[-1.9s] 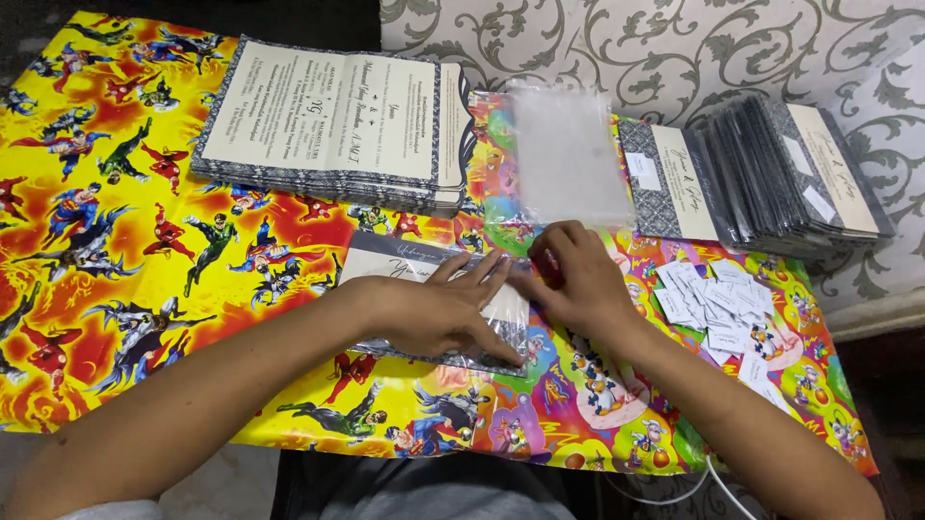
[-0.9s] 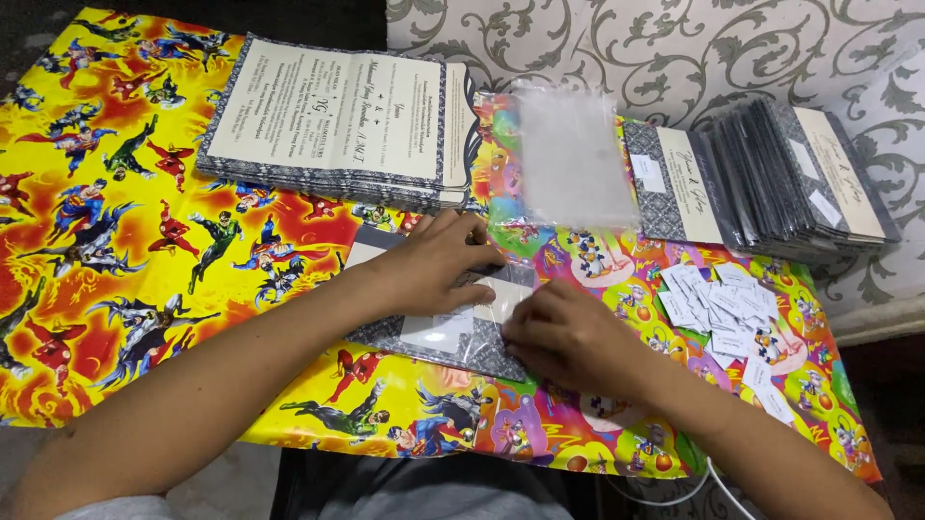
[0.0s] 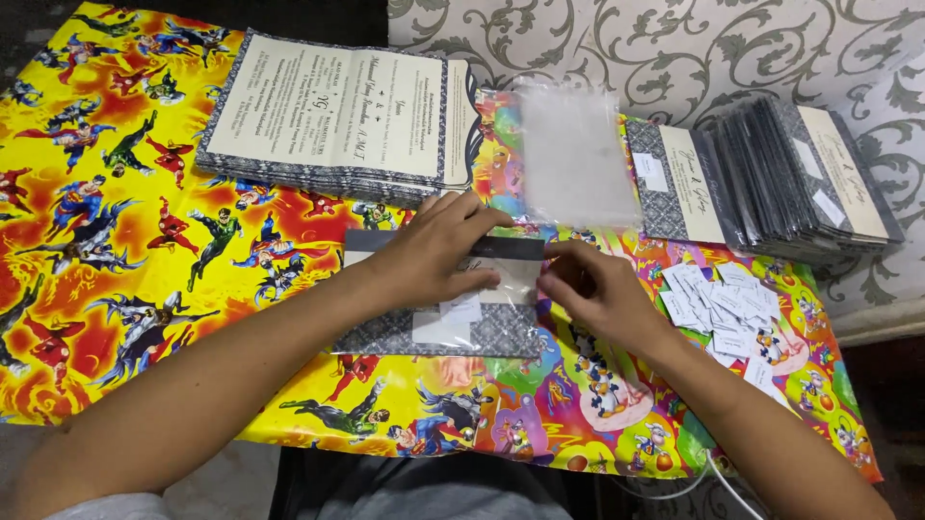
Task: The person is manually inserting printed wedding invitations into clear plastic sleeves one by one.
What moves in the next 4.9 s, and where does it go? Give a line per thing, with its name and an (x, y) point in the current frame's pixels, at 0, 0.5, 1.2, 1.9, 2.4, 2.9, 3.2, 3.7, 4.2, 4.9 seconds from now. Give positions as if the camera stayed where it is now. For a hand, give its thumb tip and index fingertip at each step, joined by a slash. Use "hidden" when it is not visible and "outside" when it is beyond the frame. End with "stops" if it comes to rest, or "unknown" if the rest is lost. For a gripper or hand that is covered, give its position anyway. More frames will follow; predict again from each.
navy and cream invitation in plastic sleeve: (441, 293) (508, 256) (546, 190) (546, 189) (566, 190) (566, 190) (581, 197) (554, 233) (532, 252) (556, 272)
left hand: (494, 278)/(508, 223) (483, 221)/(481, 194) (480, 190)/(460, 165) (475, 186)/(467, 161) (482, 176)/(472, 134) (483, 184)/(471, 134) (483, 185)/(492, 171) (486, 218)/(473, 203) (474, 211)/(463, 204) (503, 241)/(511, 240)
right hand: (542, 285)/(537, 259) (588, 238)/(580, 227) (603, 228)/(617, 211) (623, 218)/(629, 202) (688, 242)/(692, 208) (669, 227)/(694, 196) (658, 226)/(715, 171) (636, 241)/(650, 246) (631, 259)/(629, 275) (611, 239)/(619, 216)

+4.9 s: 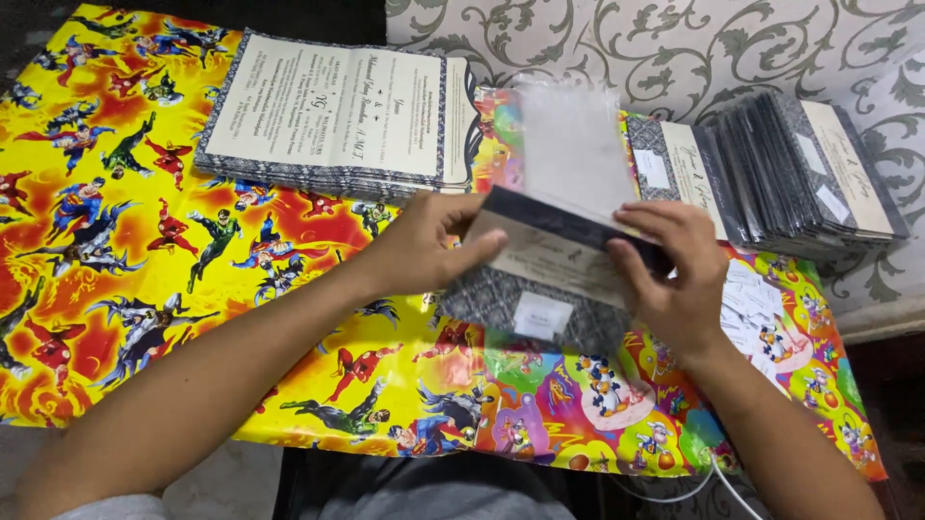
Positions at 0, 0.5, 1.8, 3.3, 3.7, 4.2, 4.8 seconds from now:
navy and cream invitation in plastic sleeve: (556, 272) (538, 301) (639, 160) (685, 180) stops
clear plastic sleeve: (575, 147) (575, 147) (575, 147) (575, 147) (575, 147) (576, 159) (680, 253)
left hand: (502, 240)/(510, 240) (507, 246)/(512, 262) (443, 148)/(440, 152) (459, 206)/(450, 175) (451, 201)/(447, 177) (453, 202)/(447, 177) (518, 239)/(520, 240)
right hand: (612, 238)/(620, 214) (589, 262)/(590, 262) (732, 168)/(758, 160) (673, 229)/(670, 226) (627, 231)/(625, 193) (606, 226)/(601, 219) (733, 215)/(719, 226)

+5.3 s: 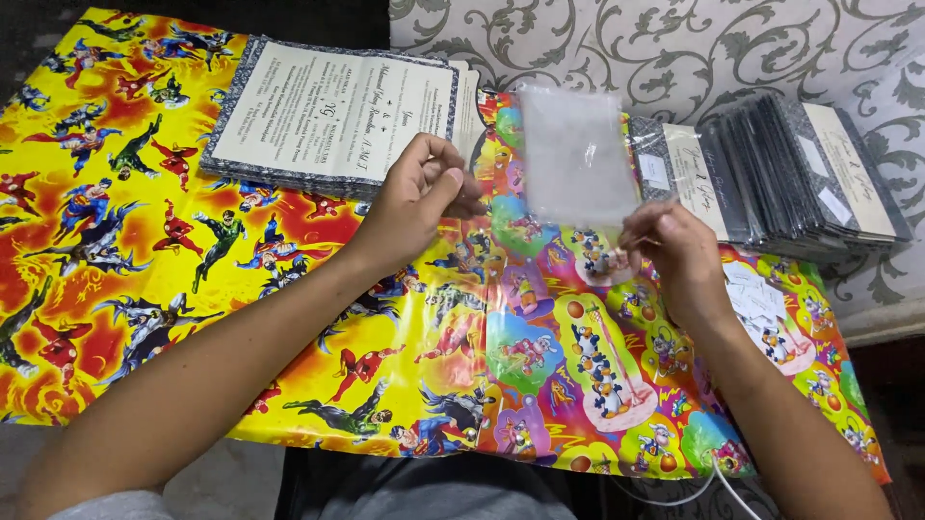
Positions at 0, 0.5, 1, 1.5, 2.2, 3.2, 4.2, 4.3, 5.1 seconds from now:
clear plastic sleeve: (556, 238) (547, 281) (535, 317) (497, 368) (469, 340) (454, 327) (451, 318) stops
left hand: (459, 175)/(464, 169) (478, 218)/(472, 176) (476, 223)/(485, 195) (511, 287)/(533, 268) (494, 304)/(497, 298) (504, 311)/(522, 299) (510, 337)/(527, 302) stops
right hand: (664, 218)/(630, 225) (617, 248)/(629, 208) (572, 297)/(570, 236) (535, 305)/(520, 287) (547, 302)/(546, 295) (535, 299)/(538, 287) (537, 295)/(544, 294) (539, 293)/(544, 295) (567, 272)/(571, 282)

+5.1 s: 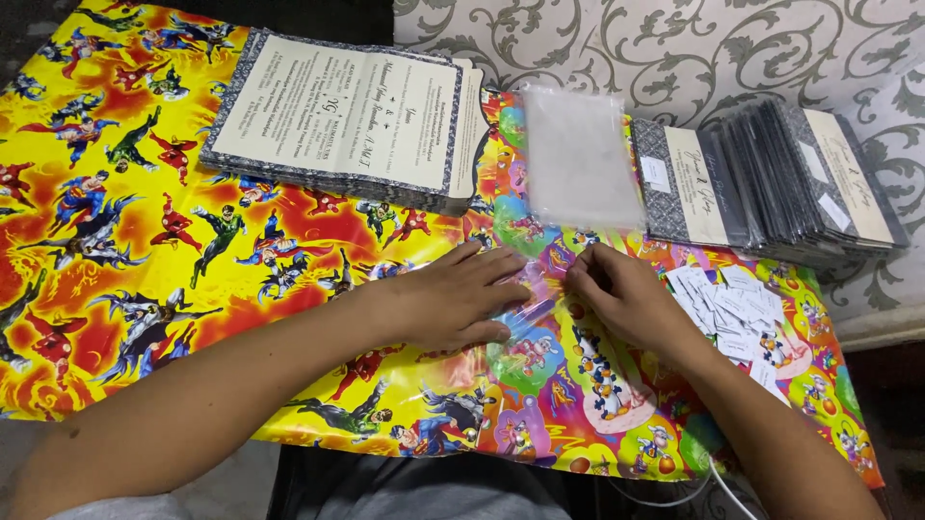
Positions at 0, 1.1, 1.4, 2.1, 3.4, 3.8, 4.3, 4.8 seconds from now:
clear plastic sleeve: (455, 315) (457, 315) (461, 317) (470, 321) (468, 293) stops
left hand: (514, 335)/(526, 298) (514, 321)/(524, 289) (521, 339)/(543, 307) (525, 353)/(546, 323) (504, 316)/(528, 279) (526, 338)/(539, 297) (520, 340)/(540, 299) (523, 338)/(542, 287)
right hand: (571, 272)/(574, 283) (582, 272)/(586, 281) (570, 275)/(569, 253) (581, 272)/(569, 251) (551, 303)/(546, 277) (549, 310)/(547, 282) (548, 310)/(545, 280) (545, 313)/(541, 261)

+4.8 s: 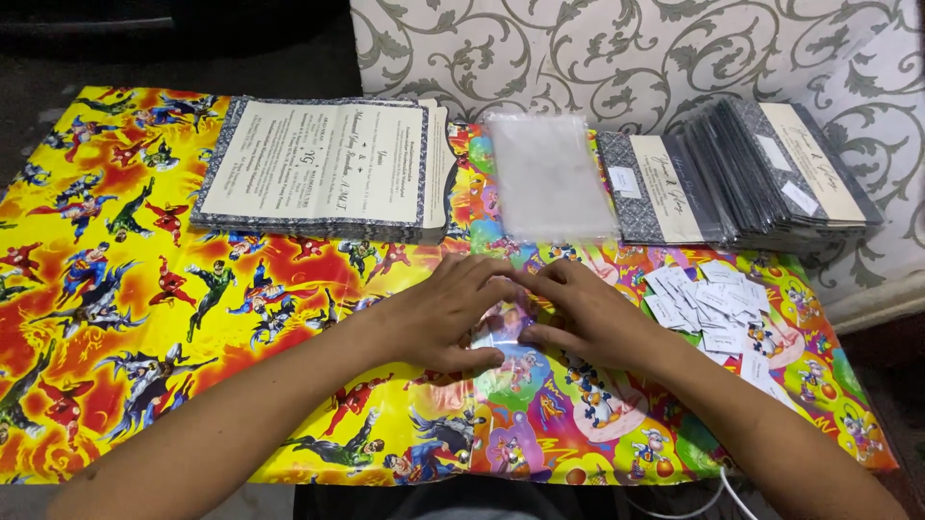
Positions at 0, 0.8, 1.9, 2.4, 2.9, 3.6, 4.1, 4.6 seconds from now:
clear plastic sleeve: (441, 321) (448, 333) (464, 343) stops
navy and cream invitation with scalloped flap: (321, 162) (321, 162) (329, 158) (331, 162) (378, 164) (508, 187) (557, 157) (550, 172)
left hand: (500, 357)/(513, 306) (494, 347)/(479, 273) (429, 222)/(429, 212) (421, 200)/(434, 175) (422, 192)/(429, 188) (381, 184)/(371, 175) (464, 225)/(415, 153) (471, 254)/(429, 182)
right hand: (520, 330)/(513, 281) (525, 361)/(520, 302) (534, 317)/(518, 272) (540, 317)/(522, 276) (539, 306)/(530, 261) (577, 266)/(575, 251) (610, 239)/(612, 221) (604, 250)/(669, 180)

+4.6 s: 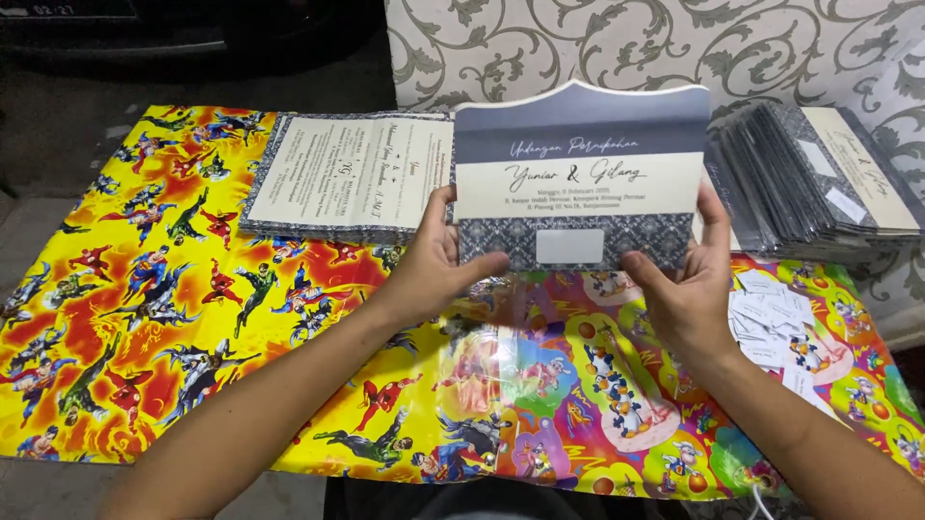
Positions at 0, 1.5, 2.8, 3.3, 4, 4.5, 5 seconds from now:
navy and cream invitation with scalloped flap: (577, 179) (549, 151) (532, 195) (544, 256) (555, 239) (569, 277) (558, 263)
left hand: (497, 259)/(458, 189) (484, 254)/(470, 310) (454, 199)/(463, 233) (484, 231)/(465, 188) (475, 223)/(473, 224) (535, 310)/(524, 305) (506, 264)/(510, 269)
right hand: (630, 257)/(699, 186) (629, 247)/(607, 273) (618, 275)/(601, 297) (636, 257)/(676, 203) (637, 244)/(641, 237) (595, 290)/(590, 282) (617, 262)/(613, 257)

